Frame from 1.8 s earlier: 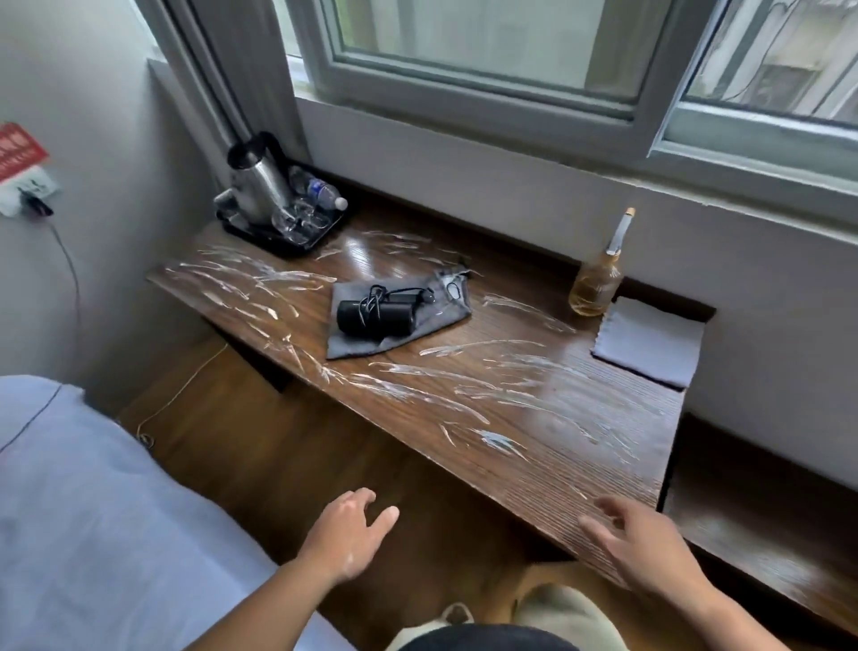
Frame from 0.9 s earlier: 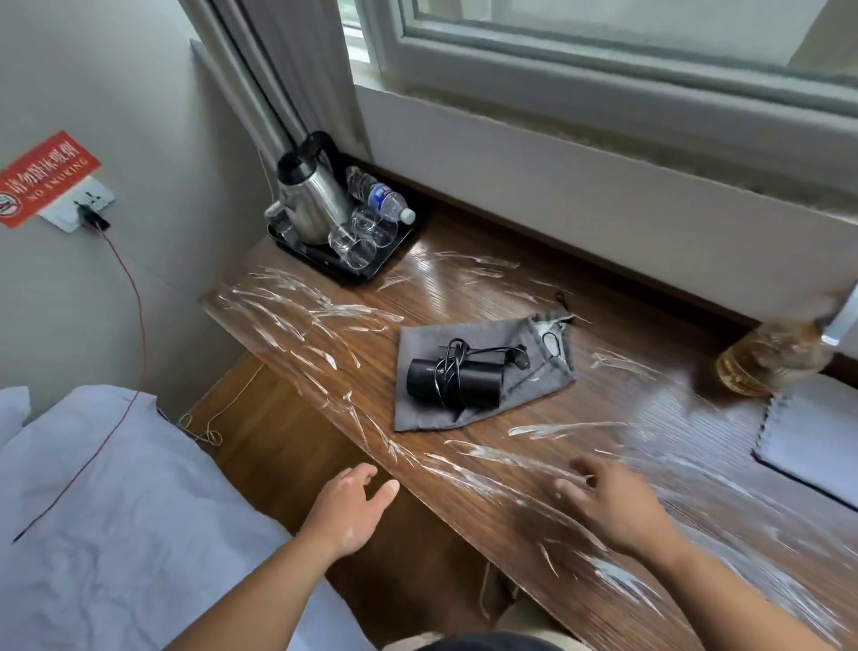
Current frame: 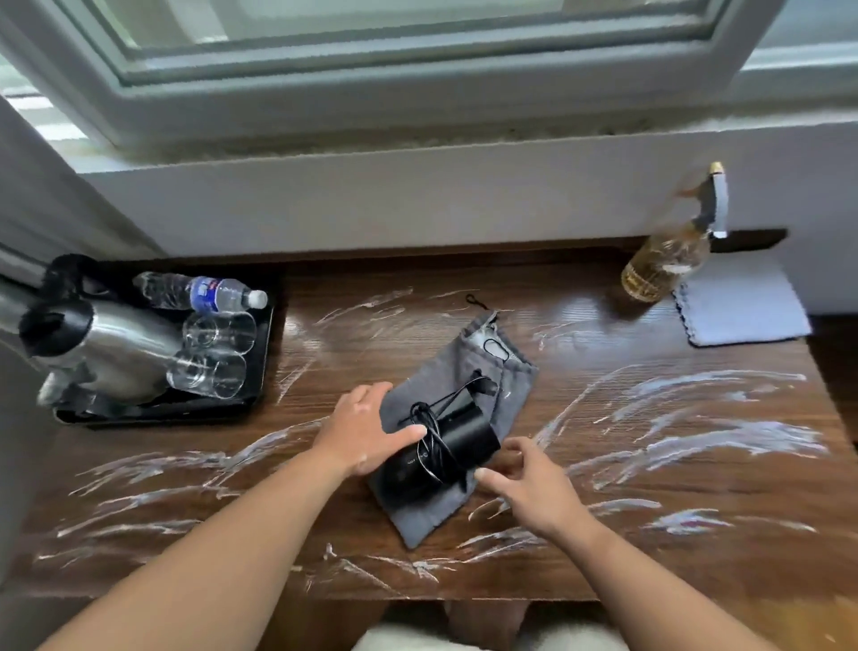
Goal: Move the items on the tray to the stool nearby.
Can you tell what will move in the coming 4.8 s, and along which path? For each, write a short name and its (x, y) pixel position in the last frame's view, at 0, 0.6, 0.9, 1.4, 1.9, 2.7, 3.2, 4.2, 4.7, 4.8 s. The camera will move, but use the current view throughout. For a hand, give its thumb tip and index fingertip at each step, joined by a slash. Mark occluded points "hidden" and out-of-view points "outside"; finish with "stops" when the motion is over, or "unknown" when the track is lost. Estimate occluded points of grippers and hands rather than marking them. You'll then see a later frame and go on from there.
black hair dryer with gray pouch: (442, 439) (446, 438) (446, 437) (395, 412) (204, 343) (186, 331) (174, 323) stops
left hand: (424, 425)/(387, 383) (445, 442)/(433, 398) (450, 455)/(428, 403) (402, 437)/(373, 383) (200, 358)/(183, 313) (179, 386)/(140, 320) (168, 375)/(137, 337) (26, 416)/(17, 386) (55, 376)/(64, 331) (62, 376)/(65, 327)
right hand: (476, 472)/(497, 446) (448, 467)/(492, 436) (446, 468)/(488, 426) (403, 447)/(439, 389) (209, 368)/(254, 302) (207, 334)/(234, 284) (189, 320)/(222, 273) (168, 373)/(240, 329) (170, 363)/(218, 322) (171, 362)/(218, 322)

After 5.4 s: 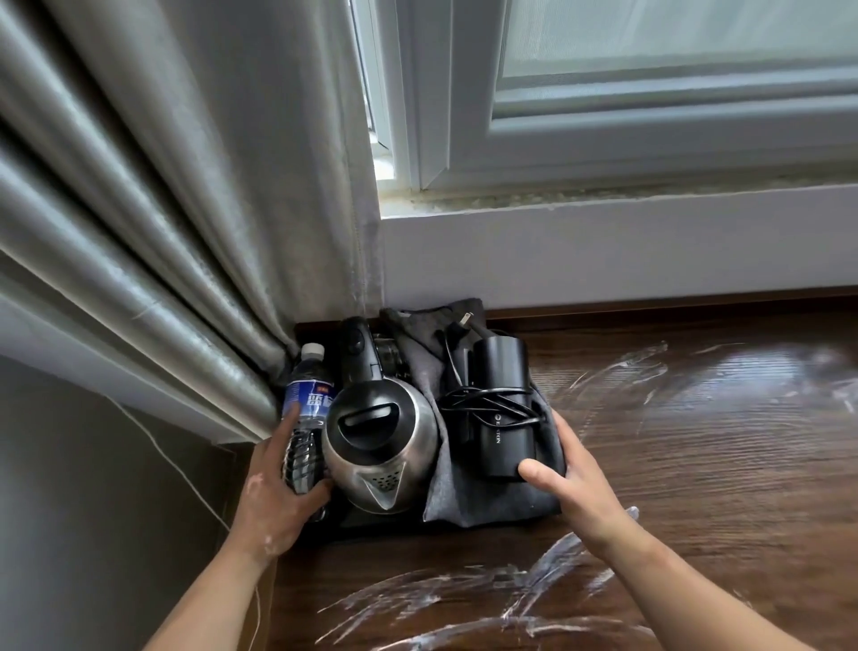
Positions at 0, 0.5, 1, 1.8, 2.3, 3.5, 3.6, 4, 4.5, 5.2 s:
black hair dryer with gray pouch: (495, 405) (628, 417) outside outside outside hidden hidden outside outside outside
black tray with kettle, water bottles and glasses: (418, 446) (510, 453) (749, 517) outside outside outside outside outside outside outside
left hand: (331, 488)/(300, 406) (409, 491)/(371, 396) (632, 547)/(607, 428) outside outside outside outside outside outside outside
right hand: (516, 469)/(521, 404) (666, 500)/(652, 417) outside outside unknown

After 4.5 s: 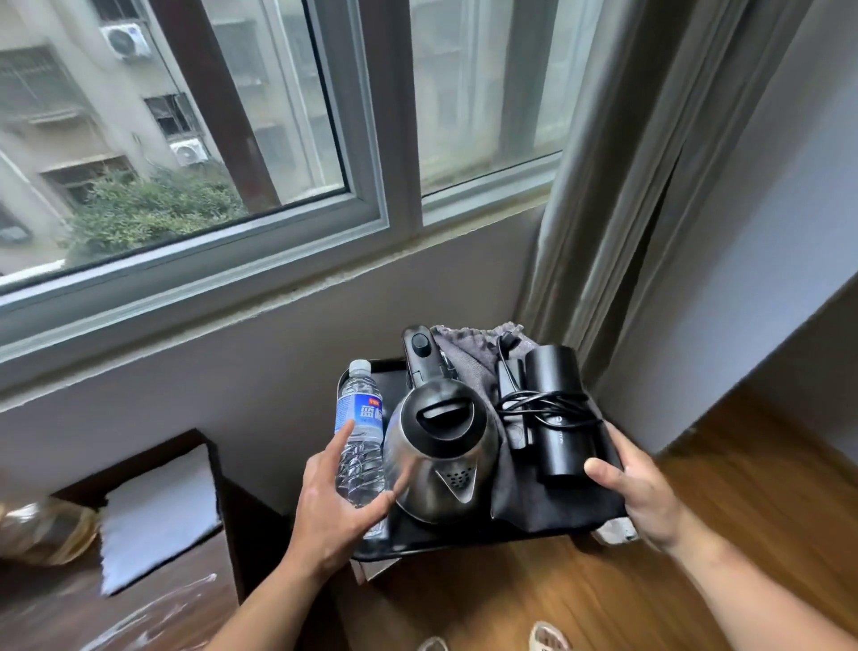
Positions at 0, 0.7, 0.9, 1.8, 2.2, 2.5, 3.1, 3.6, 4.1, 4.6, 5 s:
black hair dryer with gray pouch: (551, 409) (506, 383) (495, 399) (461, 460) (451, 450) stops
black tray with kettle, water bottles and glasses: (479, 454) (464, 445) (458, 455) (436, 499) (429, 489) (424, 482) (420, 472) stops
left hand: (404, 497)/(355, 419) (428, 510)/(359, 466) (425, 512)/(361, 475) (407, 540)/(368, 516) (398, 527)/(360, 505) (390, 520)/(354, 493) (394, 537)/(355, 512) (373, 544)/(321, 523) (337, 649)/outside outside outside
right hand: (579, 467)/(562, 414) (538, 413)/(512, 383) (525, 423)/(500, 398) (480, 479)/(468, 455) (469, 465)/(458, 446) (465, 460)/(455, 444) (475, 460)/(470, 440) (502, 421)/(494, 398) (483, 438)/(476, 406) (403, 584)/(408, 526) outside/(335, 609)

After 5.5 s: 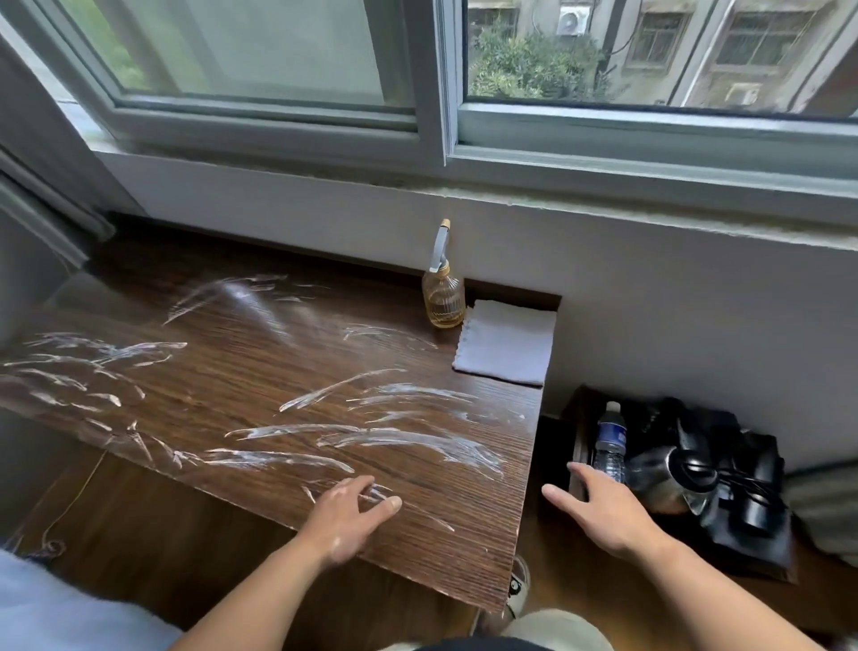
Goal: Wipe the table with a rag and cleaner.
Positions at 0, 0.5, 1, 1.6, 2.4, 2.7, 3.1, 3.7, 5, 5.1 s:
amber spray bottle: (444, 293) (444, 293) (444, 294) (438, 311) (379, 412) (377, 433) (367, 472) (355, 488) stops
pale blue rag: (505, 342) (505, 342) (505, 342) (508, 343) (507, 362) (510, 348) (510, 347) (511, 372) (503, 428) (508, 405)
left hand: (395, 497)/(373, 474) (425, 377)/(403, 363) (452, 285)/(430, 244) (448, 279)/(448, 250) (415, 356)/(421, 344) (421, 373)/(420, 367) (423, 430)/(417, 423) (415, 452)/(401, 441) (401, 427)/(405, 426) (401, 432)/(408, 423)
right hand: (544, 486)/(570, 459) (533, 391)/(560, 375) (486, 348)/(507, 318) (480, 338)/(502, 312) (476, 355)/(493, 327) (476, 334)/(493, 311) (476, 335)/(495, 309) (478, 360)/(498, 333) (472, 414)/(504, 392) (479, 387)/(510, 368)

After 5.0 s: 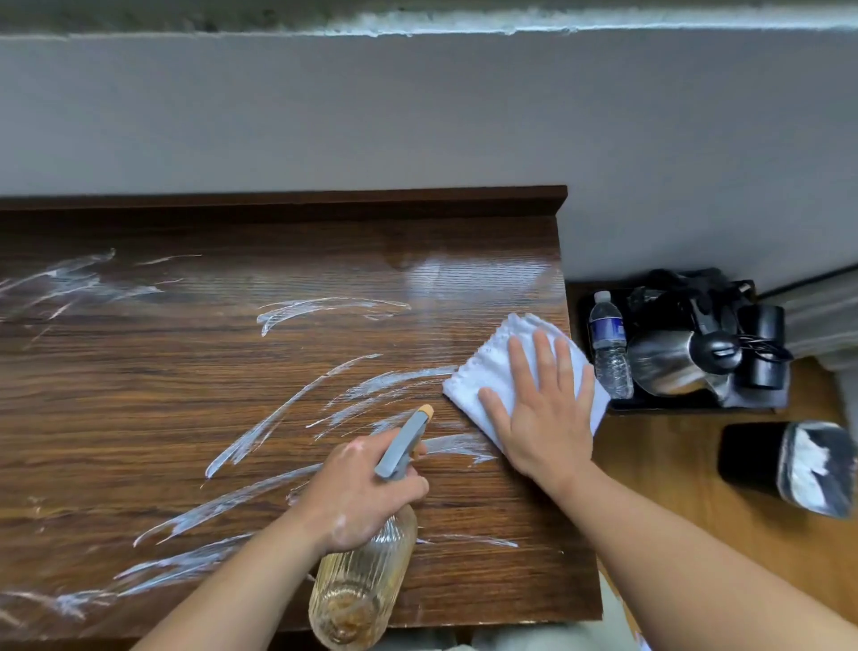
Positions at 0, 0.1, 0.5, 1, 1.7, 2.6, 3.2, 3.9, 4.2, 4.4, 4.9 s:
amber spray bottle: (367, 557) (367, 555) (355, 583) (306, 623) (320, 601) (339, 629) outside outside outside outside outside
pale blue rag: (526, 387) (522, 354) (517, 287) (526, 432) (498, 290) (478, 370) (499, 359) (540, 510) (539, 417) (538, 376) (480, 543)
left hand: (427, 482)/(424, 462) (426, 480)/(425, 455) (426, 504)/(414, 494) (388, 548)/(387, 520) (383, 516)/(380, 491) (394, 531)/(388, 500) (391, 599)/(365, 581) outside outside/(369, 622) (371, 642)/(382, 586) outside/(304, 618)
right hand: (490, 389)/(519, 343) (487, 348)/(518, 307) (484, 276)/(514, 240) (480, 431)/(519, 388) (454, 278)/(490, 244) (427, 390)/(447, 330) (450, 362)/(480, 311) (496, 503)/(537, 454) (501, 411)/(544, 370) (501, 369)/(542, 331) (430, 534)/(482, 493)

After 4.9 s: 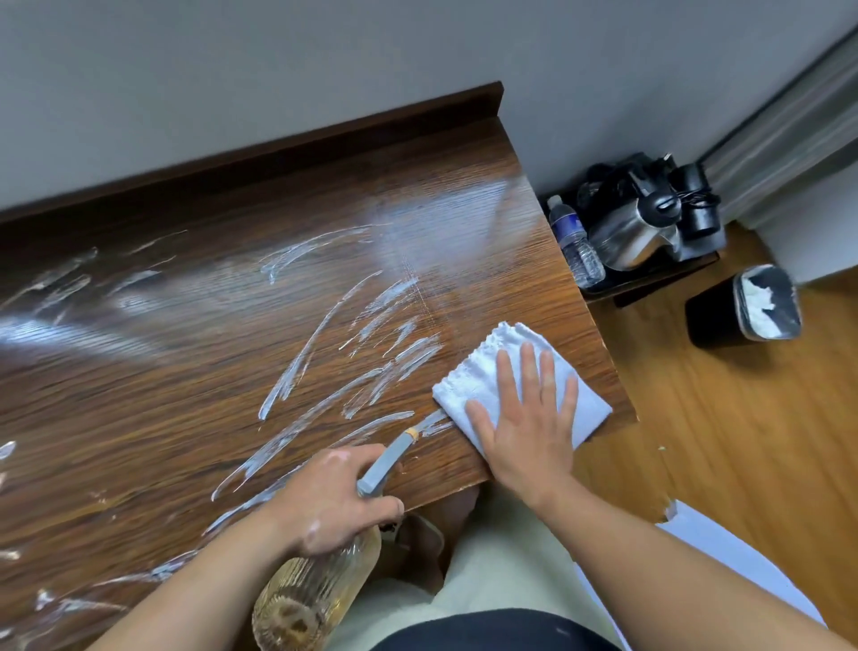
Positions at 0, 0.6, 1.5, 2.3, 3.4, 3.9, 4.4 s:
amber spray bottle: (322, 572) (310, 568) (314, 577) (232, 602) (270, 576) (266, 543) (273, 502)
pale blue rag: (523, 395) (528, 334) (519, 248) (498, 412) (494, 341) (468, 400) (467, 240)
left hand: (408, 502)/(398, 479) (393, 506)/(378, 486) (394, 507)/(375, 489) (328, 530)/(324, 505) (356, 503)/(352, 476) (351, 465)/(332, 459) (334, 421)/(329, 413)
right hand: (478, 403)/(510, 356) (486, 322)/(529, 292) (478, 240)/(512, 209) (453, 405)/(500, 369) (440, 346)/(465, 302) (414, 404)/(437, 355) (416, 249)/(434, 210)

